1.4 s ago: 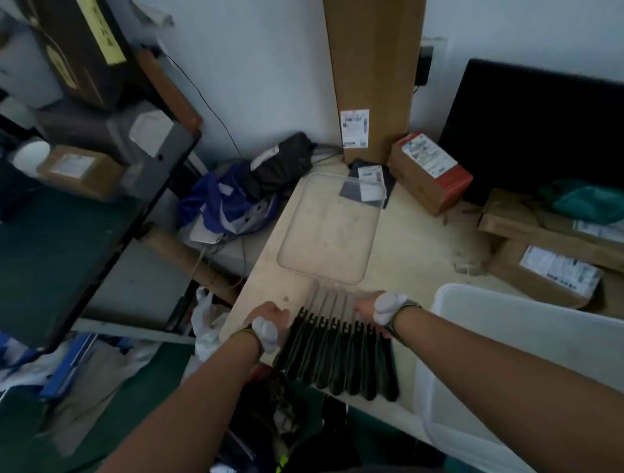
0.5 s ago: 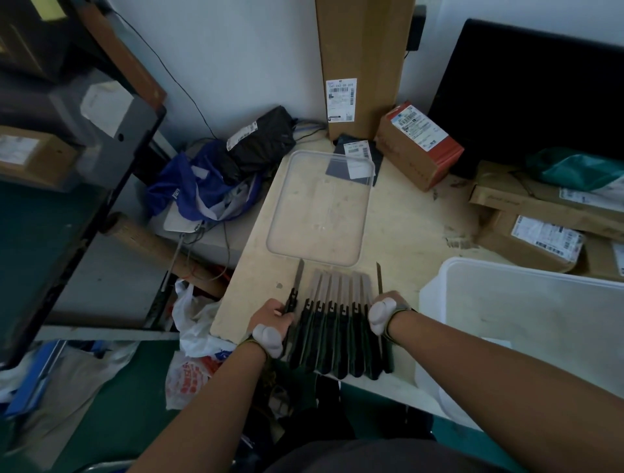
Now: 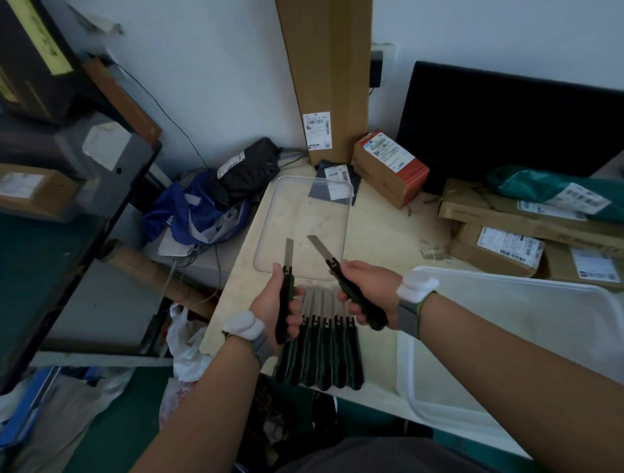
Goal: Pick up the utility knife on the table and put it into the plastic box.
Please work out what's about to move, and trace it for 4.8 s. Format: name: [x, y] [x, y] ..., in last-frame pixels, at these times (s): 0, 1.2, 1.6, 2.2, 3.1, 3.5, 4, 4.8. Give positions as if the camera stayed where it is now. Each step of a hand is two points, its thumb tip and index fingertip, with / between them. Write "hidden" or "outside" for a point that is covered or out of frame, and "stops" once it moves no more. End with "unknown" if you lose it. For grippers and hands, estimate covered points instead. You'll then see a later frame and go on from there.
black and green utility knife: [286, 295] [462, 289] [498, 291] [498, 303] [487, 312] [475, 348] [455, 365] [465, 362]
black and green utility knife: [351, 289] [535, 306] [568, 309] [581, 323] [561, 340] [510, 363] [484, 371] [485, 367]
left hand: [279, 263]/[301, 294] [464, 264]/[463, 297] [497, 274]/[501, 299] [501, 299]/[503, 288] [493, 315]/[500, 306] [478, 340]/[476, 338] [460, 356]/[450, 353] [471, 338]/[472, 336]
right hand: [342, 260]/[334, 280] [534, 270]/[514, 299] [567, 282]/[540, 297] [576, 313]/[561, 308] [554, 319]/[540, 311] [500, 340]/[504, 340] [488, 343]/[491, 349] [498, 333]/[495, 346]

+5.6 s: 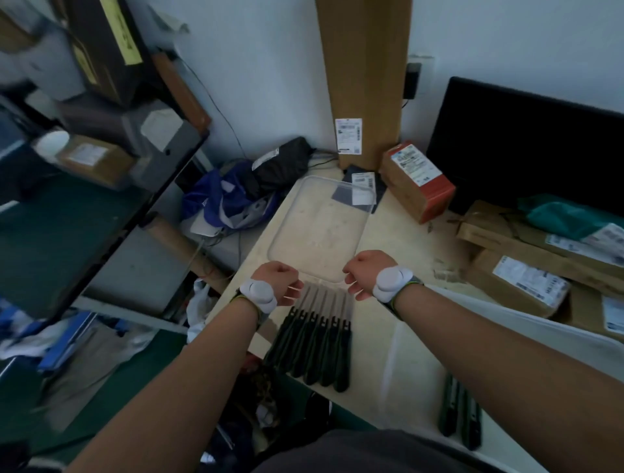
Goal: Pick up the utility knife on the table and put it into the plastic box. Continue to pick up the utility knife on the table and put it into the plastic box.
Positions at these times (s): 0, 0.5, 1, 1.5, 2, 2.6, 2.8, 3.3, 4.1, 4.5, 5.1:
black and green utility knife: [286, 329] [286, 317] [284, 310] [292, 277] [357, 259] [438, 287] [458, 300] [488, 322] [463, 367] [436, 383] [428, 388]
black and green utility knife: [344, 346] [340, 343] [346, 320] [333, 279] [398, 266] [494, 308] [518, 322] [552, 353] [533, 393] [507, 414] [494, 415]
left hand: [295, 274]/[295, 278] [281, 316]/[277, 322] [287, 315]/[281, 320] [294, 251]/[305, 282] [358, 239]/[363, 268] [441, 280]/[448, 288] [461, 294]/[469, 294] [488, 340]/[500, 310] [478, 357]/[479, 360] [454, 373]/[436, 367] [426, 368]/[415, 354]
right hand: [350, 270]/[348, 277] [332, 325]/[339, 328] [349, 312]/[358, 312] [339, 251]/[328, 283] [401, 243]/[388, 268] [493, 294]/[473, 294] [514, 309]/[495, 306] [537, 351]/[528, 345] [529, 364]/[518, 377] [507, 389]/[514, 390] [506, 405]/[509, 417]

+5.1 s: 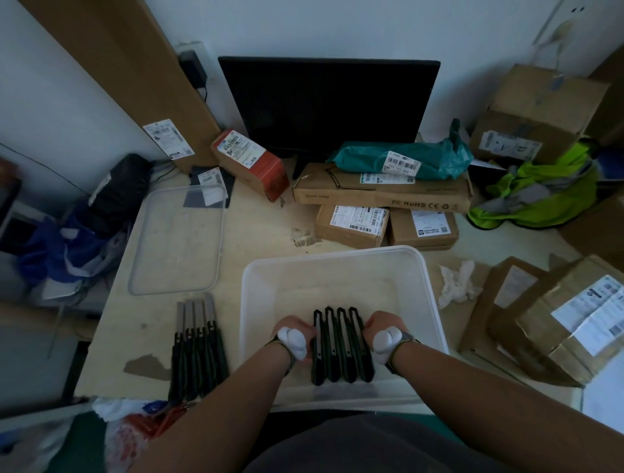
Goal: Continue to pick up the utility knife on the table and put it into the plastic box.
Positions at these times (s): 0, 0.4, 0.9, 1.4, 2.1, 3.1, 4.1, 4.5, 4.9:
black and green utility knife: [177, 357] [177, 357] [177, 357] [177, 357] [168, 349] [116, 308] [207, 270] [253, 269] [287, 282]
black and green utility knife: [215, 345] [215, 345] [215, 345] [215, 345] [211, 348] [167, 292] [248, 266] [307, 269] [349, 281]
left hand: [308, 330]/[301, 322] [298, 282]/[302, 288] [169, 292]/[182, 293] [147, 336]/[155, 338] [177, 356]/[169, 361] [112, 283]/[138, 315] [211, 254]/[223, 282] [258, 256]/[264, 279] [290, 270]/[299, 276]
right hand: [369, 331]/[372, 340] [325, 286]/[321, 298] [217, 259]/[214, 273] [198, 309]/[204, 312] [206, 342]/[220, 334] [159, 266]/[172, 302] [248, 250]/[242, 273] [306, 260]/[296, 272] [347, 277]/[336, 273]

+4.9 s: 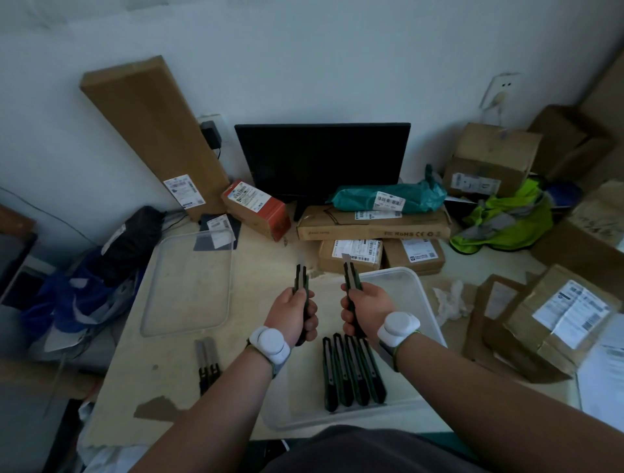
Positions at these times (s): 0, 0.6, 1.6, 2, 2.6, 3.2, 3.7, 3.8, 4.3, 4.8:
black and green utility knife: [301, 302] [308, 303] [312, 373] [316, 375] stops
black and green utility knife: [355, 297] [364, 302] [382, 360] [382, 365] [376, 354] stops
black and green utility knife: [204, 379] [204, 379] [204, 379] [204, 379] [204, 379] [204, 379] [204, 379] [204, 379] [202, 393] [164, 372]
black and green utility knife: [215, 372] [215, 372] [215, 372] [215, 372] [215, 372] [215, 372] [215, 372] [215, 372] [220, 389] [202, 354]
left hand: [302, 293]/[310, 298] [312, 319]/[313, 293] [311, 355]/[306, 356] [308, 358]/[305, 358] [311, 345]/[314, 348] [182, 325]/[193, 324] [181, 383]/[188, 386] [187, 390]/[194, 394] [204, 390]/[204, 404] [161, 367]/[173, 366]
right hand: [352, 295]/[342, 292] [363, 314]/[352, 300] [381, 345]/[382, 341] [382, 341]/[380, 345] [383, 333]/[373, 346] [234, 293]/[226, 300] [208, 354]/[216, 355] [207, 372]/[211, 377] [215, 388]/[220, 382] [195, 352]/[198, 353]

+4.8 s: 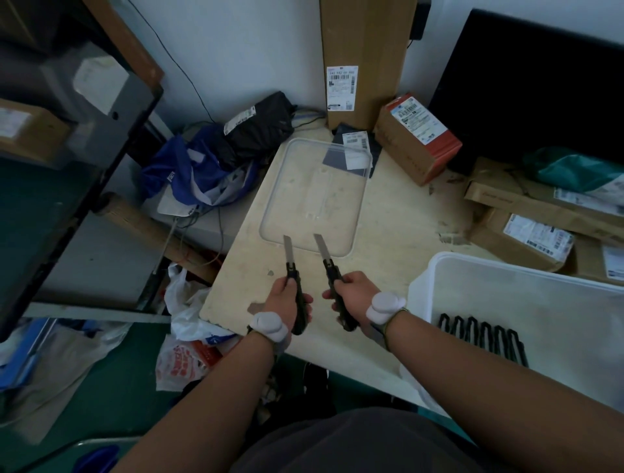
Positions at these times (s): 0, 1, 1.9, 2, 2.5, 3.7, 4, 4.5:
black and green utility knife: [294, 288] [361, 258] [477, 292] [487, 296] [510, 305] [443, 333] [431, 344] [433, 357]
black and green utility knife: [336, 286] [423, 264] [567, 318] [580, 322] outside [574, 369] [565, 383] [601, 406]
left hand: [291, 282]/[299, 283] [360, 241]/[370, 271] [480, 283]/[488, 298] [489, 290]/[498, 301] [513, 325]/[527, 298] [444, 319]/[434, 328] [429, 322]/[420, 326] [467, 311]/[460, 325]
right hand: [336, 283]/[335, 285] [419, 239]/[406, 271] [543, 299]/[523, 298] [551, 306]/[533, 310] [574, 336]/[570, 311] [548, 343]/[546, 344] [541, 354]/[541, 351] [525, 326]/[515, 323]

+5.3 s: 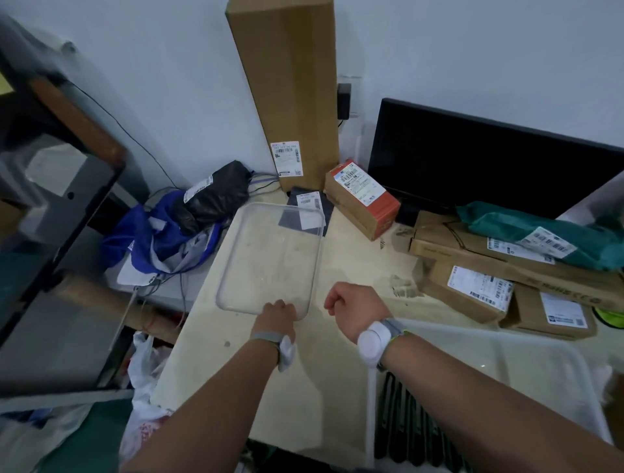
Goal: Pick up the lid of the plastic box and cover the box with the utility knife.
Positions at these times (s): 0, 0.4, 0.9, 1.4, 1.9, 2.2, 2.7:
clear plastic lid: [272, 259] [272, 264] [292, 231] [322, 217] [456, 314] [474, 371] [462, 410]
left hand: [286, 324]/[289, 317] [294, 321]/[292, 318] [276, 250]/[276, 254] [238, 163]/[226, 150] [377, 248]/[386, 235] [400, 295]/[405, 289] [398, 328]/[403, 324]
right hand: [345, 302]/[329, 308] [350, 302]/[333, 306] [374, 287]/[352, 288] [473, 219]/[477, 196] [607, 263]/outside [595, 318]/[601, 305] [563, 349]/[573, 335]

